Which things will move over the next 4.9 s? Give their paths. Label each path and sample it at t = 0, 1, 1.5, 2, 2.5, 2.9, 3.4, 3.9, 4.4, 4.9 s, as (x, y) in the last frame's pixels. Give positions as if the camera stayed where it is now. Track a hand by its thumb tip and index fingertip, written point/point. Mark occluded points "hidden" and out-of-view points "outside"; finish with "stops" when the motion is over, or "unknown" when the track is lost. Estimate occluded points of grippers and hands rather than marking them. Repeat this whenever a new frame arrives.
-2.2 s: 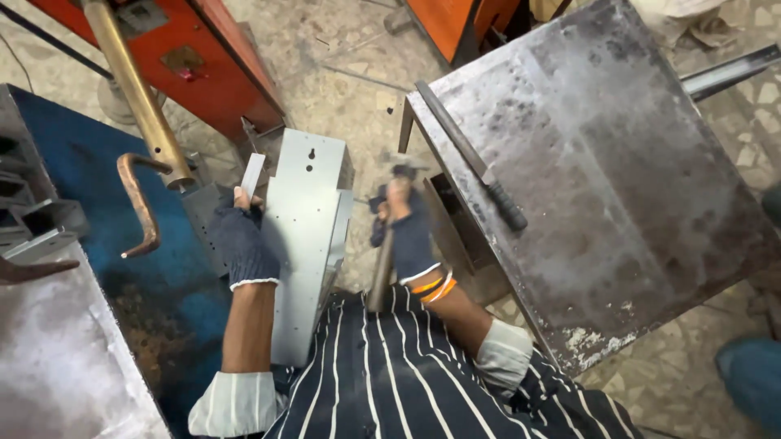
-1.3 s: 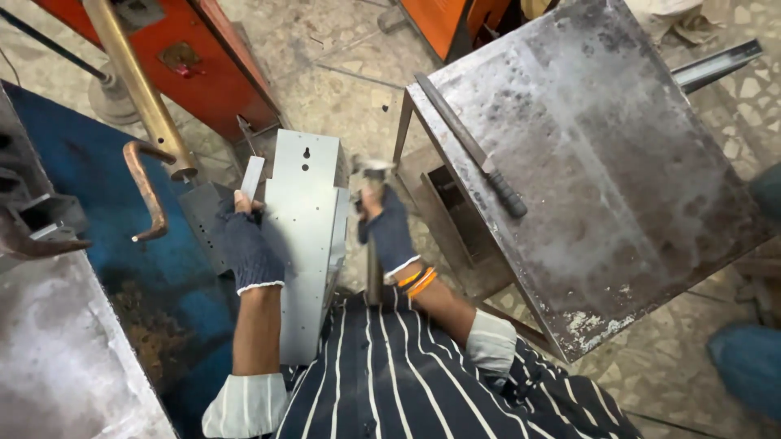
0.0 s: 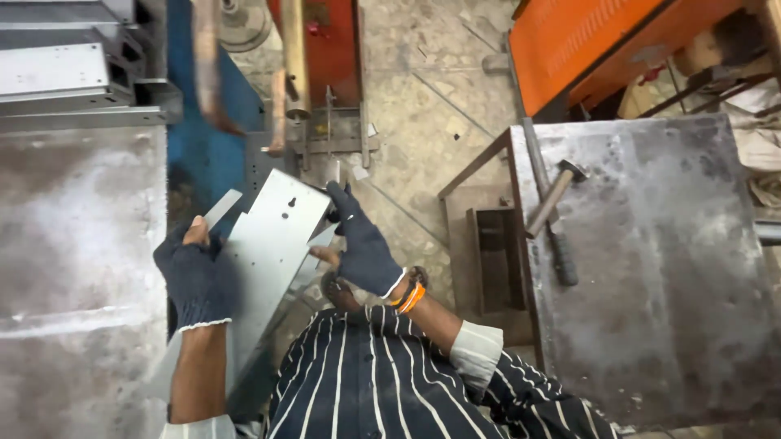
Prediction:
grey sheet-metal frame: (254, 280) (200, 224) (170, 223) (172, 222) (176, 218) (179, 219) (172, 219) (180, 223) (172, 229) (174, 236)
small flat metal strip: (217, 212) (160, 141) (161, 170) (180, 213) (283, 138) (279, 126) (250, 114) hidden hidden hidden
left hand: (198, 220)/(204, 242) (144, 144)/(149, 169) (135, 176)/(155, 189) (169, 218)/(178, 191) (186, 174)/(180, 127) (190, 174)/(180, 128) (187, 171)/(181, 132) (190, 170)/(179, 128) (185, 182)/(181, 140) (184, 195)/(176, 149)
right hand: (311, 256)/(332, 184) (271, 165)/(284, 115) (251, 176)/(265, 130) (167, 222)/(170, 208) (295, 146)/(288, 133) (272, 124)/(271, 111) (239, 129)/(246, 101) (227, 155)/(255, 109) (221, 168)/(248, 119) (221, 175)/(243, 123)

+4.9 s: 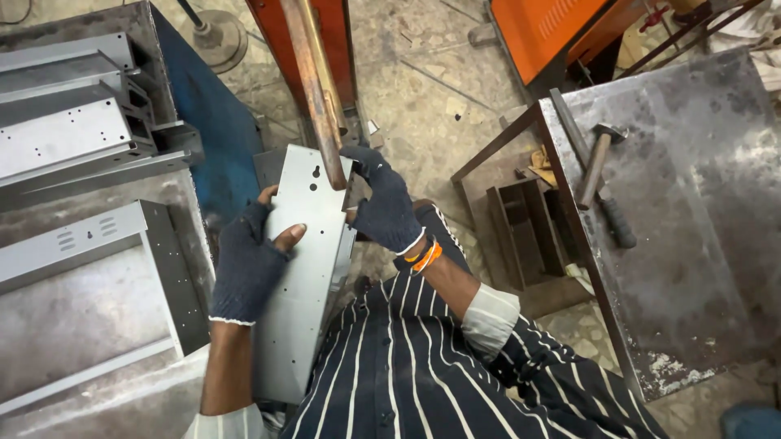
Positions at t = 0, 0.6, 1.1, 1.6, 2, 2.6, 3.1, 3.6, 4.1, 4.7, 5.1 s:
grey sheet-metal frame: (301, 273) (304, 278) (300, 272) (301, 276) (299, 271) (300, 271) (301, 273) (303, 272) (300, 279) (303, 259) (238, 248)
left hand: (304, 231)/(283, 190) (308, 230)/(278, 193) (309, 227)/(281, 188) (309, 230)/(283, 191) (307, 226)/(283, 187) (309, 224)/(284, 186) (311, 227)/(282, 189) (308, 228)/(282, 191) (301, 232)/(285, 192) (303, 213)/(285, 177) (271, 174)/(255, 168)
right hand: (329, 205)/(344, 151) (352, 169)/(344, 153) (353, 164)/(345, 148) (362, 177)/(351, 156) (355, 164)/(351, 152) (355, 162)/(350, 149) (353, 163)/(347, 150) (328, 202)/(351, 150) (332, 205)/(353, 155) (344, 195)/(360, 150) (341, 243)/(354, 177)

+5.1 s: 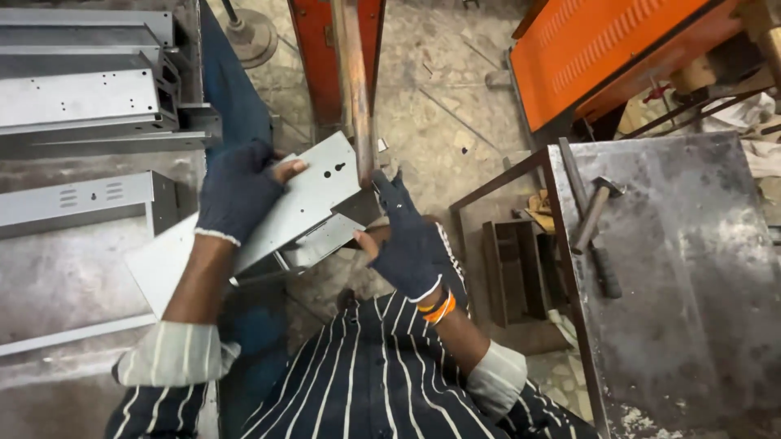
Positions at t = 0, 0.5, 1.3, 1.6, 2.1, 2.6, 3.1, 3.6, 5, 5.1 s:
grey sheet-metal frame: (254, 226) (248, 219) (299, 306) (354, 350) (424, 363) (451, 316) (705, 370) (755, 286) outside outside
small flat metal strip: hidden hidden hidden (503, 276) (511, 332) (588, 318) (582, 154) (614, 246) (557, 246) (516, 247)
left hand: (300, 159)/(283, 151) (305, 157)/(284, 167) (338, 235)/(323, 265) (417, 284)/(398, 288) (516, 345)/(499, 336) (591, 344)/(568, 335) (607, 166)/(598, 172) (630, 258)/(614, 271) (577, 248)/(566, 267) (533, 247)/(537, 259)
right hand: (356, 236)/(379, 175) (368, 236)/(380, 177) (427, 257)/(427, 247) (516, 283)/(516, 280) (552, 360)/(548, 342) (530, 427)/(533, 407) (740, 375)/outside outside (570, 215)/(580, 193) (536, 226)/(544, 203)

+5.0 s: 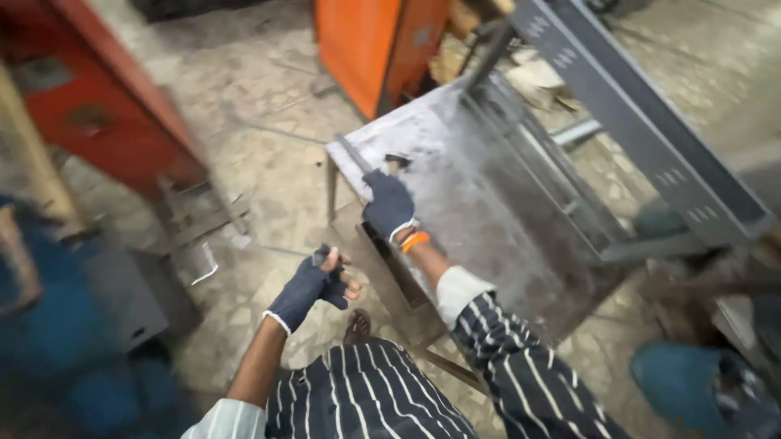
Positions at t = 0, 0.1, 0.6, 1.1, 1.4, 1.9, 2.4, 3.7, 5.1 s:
grey sheet-metal frame: outside outside outside outside outside outside (119, 413) (58, 392) outside
small flat metal strip: (321, 255) (281, 274) (20, 427) hidden hidden hidden hidden (198, 386) outside
left hand: (336, 249)/(346, 268) (292, 269)/(317, 272) (33, 411)/(47, 409) outside outside (165, 379)/(161, 378) (245, 331)/(244, 337) (196, 371)/(209, 375) outside
right hand: (364, 203)/(364, 179) (329, 232)/(325, 207) (193, 337)/(185, 321) (190, 367)/(190, 350) (203, 371)/(204, 356) (201, 345)/(204, 330) (273, 268)/(250, 272) (102, 329)/(107, 243) (127, 344)/(54, 280)

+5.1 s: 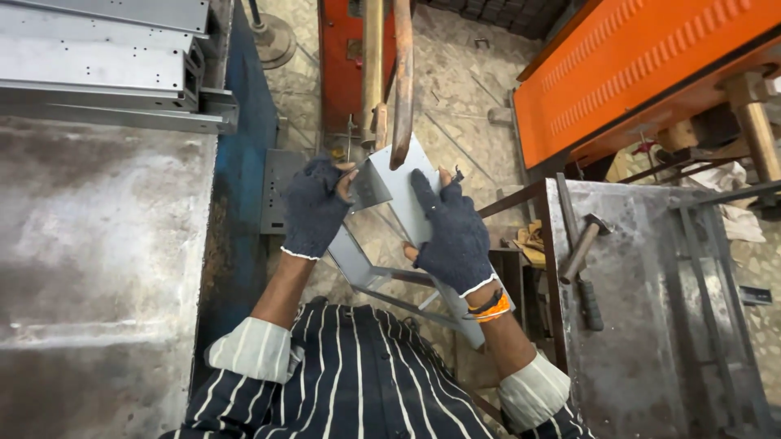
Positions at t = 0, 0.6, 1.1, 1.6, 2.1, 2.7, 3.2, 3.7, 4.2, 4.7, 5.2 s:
grey sheet-metal frame: (405, 244) (406, 244) (407, 248) (408, 248) (409, 242) (399, 246) (413, 239) (423, 241) stops
small flat metal strip: (350, 178) (347, 174) hidden hidden hidden hidden hidden hidden (352, 162) stops
left hand: (355, 175)/(352, 173) (349, 175)/(351, 161) (364, 163)/(368, 142) (367, 157)/(369, 148) (366, 153)/(367, 143) (363, 163)/(365, 154) (362, 156)/(360, 141) (358, 159)/(352, 140) (361, 162)/(352, 145) (361, 173)/(364, 162) (368, 166)/(365, 157)

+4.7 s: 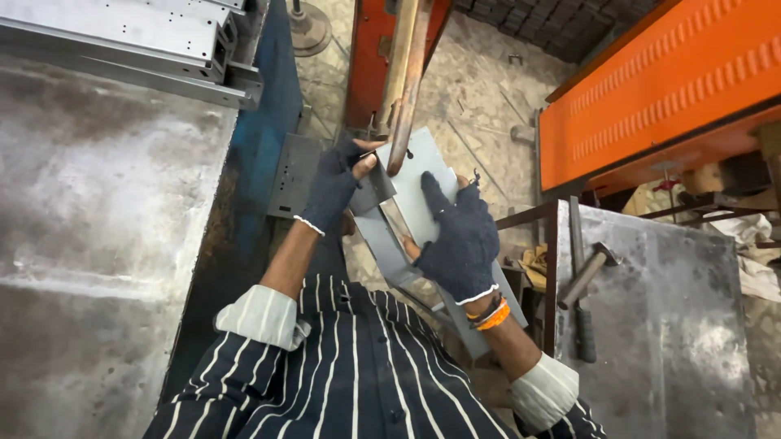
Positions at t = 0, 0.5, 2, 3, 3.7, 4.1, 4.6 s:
left hand: (374, 158)/(379, 148) (382, 153)/(381, 144) (401, 178)/(385, 147) (389, 152)/(382, 139) (397, 184)/(373, 141) (394, 181)/(374, 144) (402, 181)/(380, 141)

